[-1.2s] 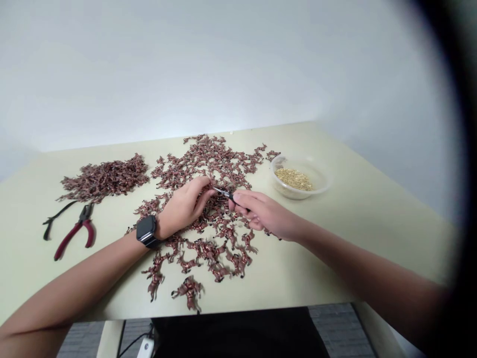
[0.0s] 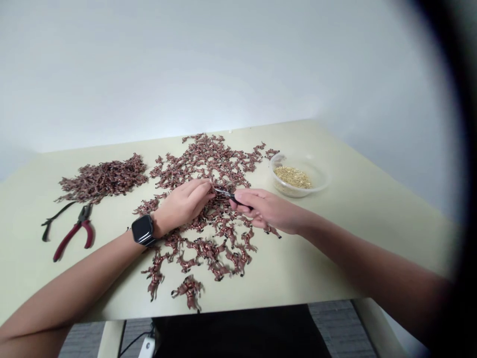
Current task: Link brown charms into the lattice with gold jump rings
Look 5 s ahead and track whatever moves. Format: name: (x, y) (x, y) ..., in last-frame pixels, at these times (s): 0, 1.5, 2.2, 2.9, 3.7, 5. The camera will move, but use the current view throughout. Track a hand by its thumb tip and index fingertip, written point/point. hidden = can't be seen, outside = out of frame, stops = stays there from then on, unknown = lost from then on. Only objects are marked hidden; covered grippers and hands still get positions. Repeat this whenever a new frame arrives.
black-handled pliers: (231, 197) (229, 192) (238, 188) (236, 191) (231, 197) (229, 195)
left hand: (212, 200)/(214, 191) (214, 197)/(211, 189) (209, 182)/(214, 189) (209, 180)/(215, 194) (214, 194)/(214, 187) (215, 194)/(210, 190)
right hand: (234, 195)/(237, 211) (233, 196)/(237, 206) (237, 197)/(237, 188) (235, 199)/(235, 194) (233, 191)/(236, 210) (231, 199)/(233, 207)

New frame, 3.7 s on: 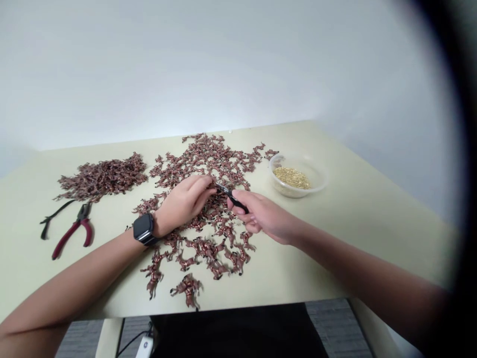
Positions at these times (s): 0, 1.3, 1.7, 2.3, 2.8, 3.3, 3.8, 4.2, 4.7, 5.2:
black-handled pliers: (230, 197) (228, 195) (233, 191) (234, 191) (229, 197) (228, 200) (235, 187) (234, 191) (230, 194) (238, 186)
left hand: (214, 194)/(214, 187) (215, 194)/(210, 190) (211, 187)/(210, 189) (209, 183)/(216, 190) (216, 193)/(212, 192) (207, 197)/(212, 192) (213, 188)/(215, 187) (211, 188)/(217, 189) (216, 193)/(213, 189) (214, 188)/(215, 192)
right hand: (232, 191)/(235, 210) (231, 199)/(232, 206) (233, 196)/(233, 202) (235, 201)/(234, 195) (229, 201)/(233, 210) (229, 197)/(234, 216) (235, 193)/(238, 197) (234, 200)/(233, 194) (229, 200)/(234, 207) (237, 194)/(238, 187)

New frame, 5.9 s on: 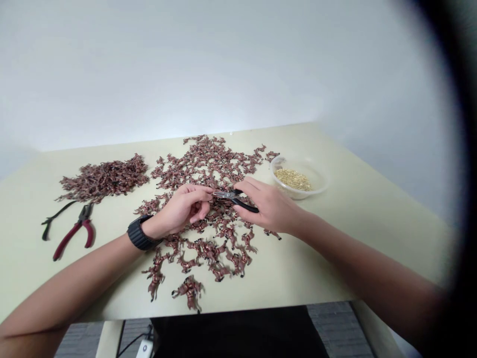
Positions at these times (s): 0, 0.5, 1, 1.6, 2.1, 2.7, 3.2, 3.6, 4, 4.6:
brown horse charm: (211, 197) (209, 198) (214, 186) (209, 196) (210, 200) (210, 202) (207, 195) (208, 201) stops
left hand: (213, 196)/(209, 209) (209, 192)/(218, 205) (212, 184)/(225, 178) (209, 206)/(212, 188) (211, 207)/(216, 194) (207, 210)/(216, 189) (203, 197)/(213, 186) (207, 202)/(215, 203) (207, 203)/(216, 200) (211, 207)/(216, 190)
right hand: (237, 207)/(235, 195) (238, 207)/(237, 197) (237, 199)/(236, 192) (234, 209)/(230, 194) (235, 211)/(232, 200) (235, 206)/(234, 211) (233, 207)/(234, 199) (234, 210)/(233, 197) (234, 210)/(233, 198) (231, 206)/(233, 214)

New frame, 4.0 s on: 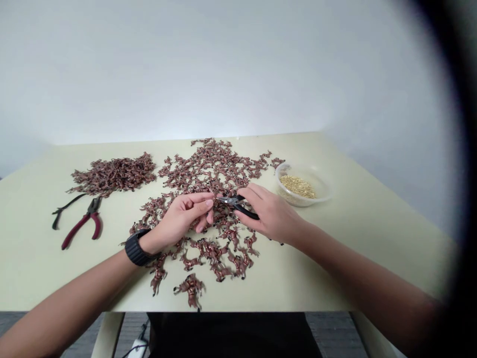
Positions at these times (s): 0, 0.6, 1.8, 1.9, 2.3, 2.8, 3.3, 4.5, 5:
black-handled pliers: (238, 203) (234, 204) (235, 204) (235, 204) (227, 206) (231, 204) (235, 202) (234, 204) (239, 199)
brown horse charm: (213, 203) (215, 201) (215, 202) (215, 201) (213, 197) (211, 190) (213, 198) stops
left hand: (212, 204)/(221, 202) (215, 208)/(221, 192) (213, 203)/(221, 196) (215, 204)/(222, 195) (217, 206)/(217, 191) (211, 199)/(214, 188) (212, 202)/(218, 198) (216, 205)/(221, 194) (212, 200)/(218, 193)
right hand: (237, 212)/(237, 201) (235, 208)/(237, 216) (236, 213)/(236, 208) (233, 213)/(235, 210) (228, 211)/(226, 216) unknown

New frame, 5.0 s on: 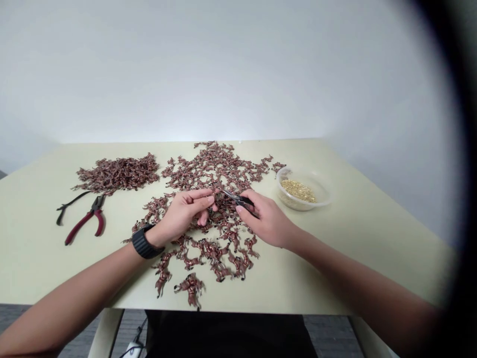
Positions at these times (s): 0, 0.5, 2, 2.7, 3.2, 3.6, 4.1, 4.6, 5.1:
black-handled pliers: (241, 201) (237, 206) (231, 210) (238, 206) (233, 207) (233, 201) (237, 206) stops
right hand: (239, 208)/(241, 208) (239, 214)/(237, 209) (233, 207)/(233, 224) (236, 214)/(237, 209) (233, 212)/(237, 220) (236, 205)/(239, 218) (236, 213)/(239, 211) (237, 213)/(241, 214) (236, 214)/(241, 215)

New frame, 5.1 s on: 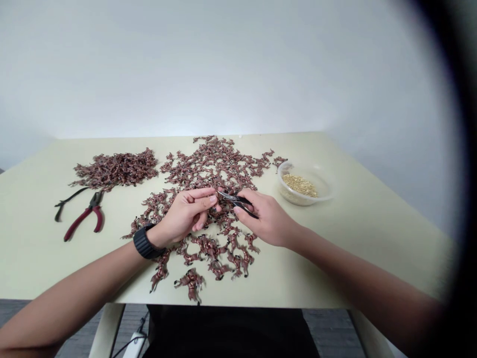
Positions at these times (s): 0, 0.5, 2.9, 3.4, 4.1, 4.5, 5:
brown horse charm: hidden hidden hidden (172, 172) (178, 168) (201, 186) (201, 188)
right hand: (236, 209)/(241, 210) (236, 205)/(240, 220) (239, 201)/(244, 199) (238, 209)/(242, 198) (298, 165)/(292, 170) (291, 183)/(288, 186) (291, 182)/(287, 181)

